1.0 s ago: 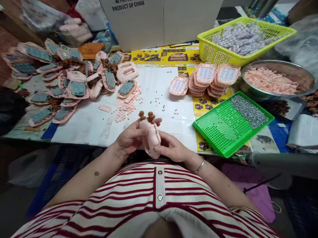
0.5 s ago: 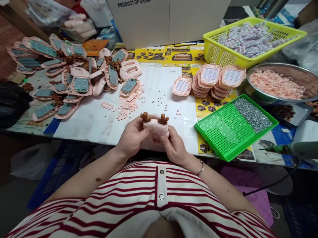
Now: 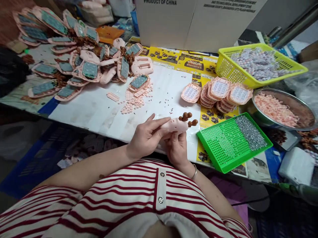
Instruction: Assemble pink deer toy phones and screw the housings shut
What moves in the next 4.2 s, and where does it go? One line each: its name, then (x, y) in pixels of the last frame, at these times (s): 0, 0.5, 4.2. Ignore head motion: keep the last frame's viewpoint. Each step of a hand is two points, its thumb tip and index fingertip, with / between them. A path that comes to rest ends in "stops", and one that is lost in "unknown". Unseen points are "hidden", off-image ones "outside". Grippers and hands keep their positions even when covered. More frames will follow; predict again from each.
pink deer toy phone with antlers: (173, 127) (176, 124) (180, 151)
grey electric screwdriver: (301, 192) (301, 192) (286, 164)
left hand: (168, 128)/(172, 119) (165, 130)/(169, 122) (191, 154)/(191, 147)
right hand: (174, 131)/(174, 122) (182, 124)/(178, 119) (204, 152)/(205, 142)

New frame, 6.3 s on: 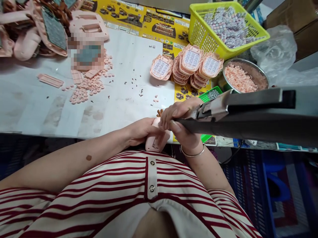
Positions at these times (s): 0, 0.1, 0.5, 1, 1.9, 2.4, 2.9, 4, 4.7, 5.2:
pink deer toy phone with antlers: (158, 136) (157, 135) (157, 133) (157, 124) (157, 117) stops
grey electric screwdriver: (248, 119) (255, 122) (284, 139) (275, 114) (283, 142) (265, 141) (257, 143) (272, 117) (254, 155) (267, 164)
left hand: (167, 134)/(167, 129) (166, 135)/(166, 132) (166, 131)/(167, 124) (161, 117)/(162, 112) (161, 116)/(162, 109) (162, 117)/(164, 110) (164, 118)/(164, 111) (163, 116)/(162, 109) stops

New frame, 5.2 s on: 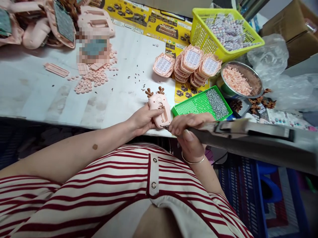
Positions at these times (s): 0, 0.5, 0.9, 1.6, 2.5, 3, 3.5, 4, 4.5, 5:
pink deer toy phone with antlers: (160, 110) (150, 113) (134, 113) hidden hidden hidden hidden hidden hidden hidden
grey electric screwdriver: (256, 142) (249, 128) stops
pink housing with circuit board: (94, 48) (94, 48) (94, 48) (94, 41) (109, 80) (73, 72) (79, 75) (84, 81) (79, 81) (81, 89)
brown antler piece: hidden hidden hidden hidden hidden hidden hidden hidden (102, 24) (108, 62)
left hand: (165, 110)/(163, 103) (147, 113)/(158, 104) (131, 117)/(141, 105) (96, 52)/(82, 30) (114, 89)/(98, 58) (28, 48)/(85, 60) (51, 53)/(84, 61) (62, 64)/(83, 64) (55, 63)/(80, 64) (52, 67)/(87, 70)
right hand: (188, 133)/(194, 126) (168, 136)/(176, 108) (135, 127)/(134, 117) (130, 122)/(129, 120) (120, 86)/(126, 82) (85, 35)/(97, 51) (92, 2)/(90, 4) (95, 13)/(86, 5) (105, 21)/(108, 27) (113, 70)/(116, 69)

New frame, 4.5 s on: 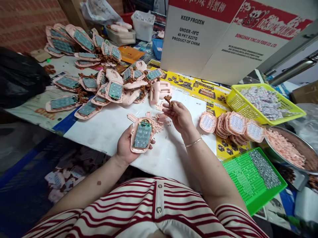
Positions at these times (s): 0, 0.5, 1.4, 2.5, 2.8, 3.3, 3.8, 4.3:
pink housing with circuit board: (142, 135) (148, 150) (156, 161) (158, 164) (161, 167) (165, 169) (165, 170) (168, 158)
brown antler piece: (168, 102) (170, 129) (173, 150) (172, 146) (174, 152) (176, 152) (175, 150) (172, 136)
pink keypad front housing: (208, 122) (208, 122) (208, 122) (208, 122) (208, 122) (208, 122) (208, 122) (200, 128)
left hand: (135, 124)/(148, 126) (139, 134)/(156, 135) (148, 143)/(164, 148) (154, 145)/(170, 152) (158, 148)/(172, 160) (164, 151)/(174, 163) (162, 151)/(173, 158) (162, 145)/(174, 143)
right hand: (172, 102)/(171, 104) (172, 135)/(173, 133) (180, 147)/(179, 143) (177, 151)/(178, 144) (176, 150)/(174, 145) (176, 152)/(176, 149) (183, 140)/(181, 136) (203, 142)/(198, 142)

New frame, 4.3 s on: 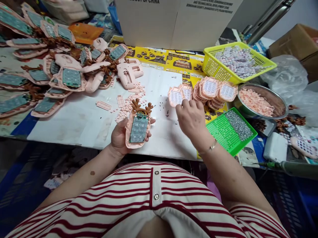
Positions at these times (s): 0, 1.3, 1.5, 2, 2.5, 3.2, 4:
pink housing with circuit board: (138, 128) (136, 144) (142, 144) (151, 130) (157, 130) (155, 137) (170, 126)
brown antler piece: (142, 108) (155, 122) (160, 121) (163, 114) (168, 118) (149, 124) (184, 112)
pink keypad front housing: (175, 97) (166, 145) (172, 140) (161, 135) (163, 137) (158, 145) (173, 132)
left hand: (131, 118)/(149, 116) (131, 126)/(151, 130) (138, 127)/(155, 130) (161, 132)/(155, 115) (167, 137)/(160, 118) (158, 134)/(151, 124) (164, 137)/(166, 126)
right hand: (180, 109)/(177, 111) (175, 148)/(146, 141) (177, 145)/(156, 133) (151, 148)/(152, 119) (151, 148)/(154, 121) (157, 146)/(153, 134) (179, 126)/(173, 121)

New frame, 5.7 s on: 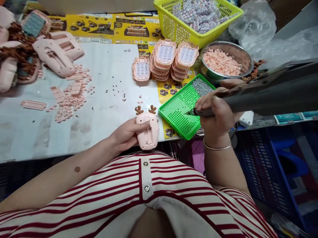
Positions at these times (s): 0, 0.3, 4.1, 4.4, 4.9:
grey electric screwdriver: hidden (238, 79) (207, 79) hidden (247, 87)
pink housing with circuit board: (147, 131) (148, 130) (144, 133) (143, 130) (142, 124)
brown antler piece: (146, 110) (147, 109) (139, 109) (143, 109) (136, 104)
pink keypad front housing: (147, 132) (148, 131) (145, 134) (143, 132) (142, 125)
left hand: (152, 122)/(154, 119) (153, 121)/(155, 119) (151, 128)/(152, 122) (150, 126)/(152, 118) (145, 126)/(148, 116)
right hand: (215, 95)/(219, 81) (196, 93)/(201, 81) (127, 111)/(132, 104) (170, 118)/(176, 92) (182, 101)/(187, 93)

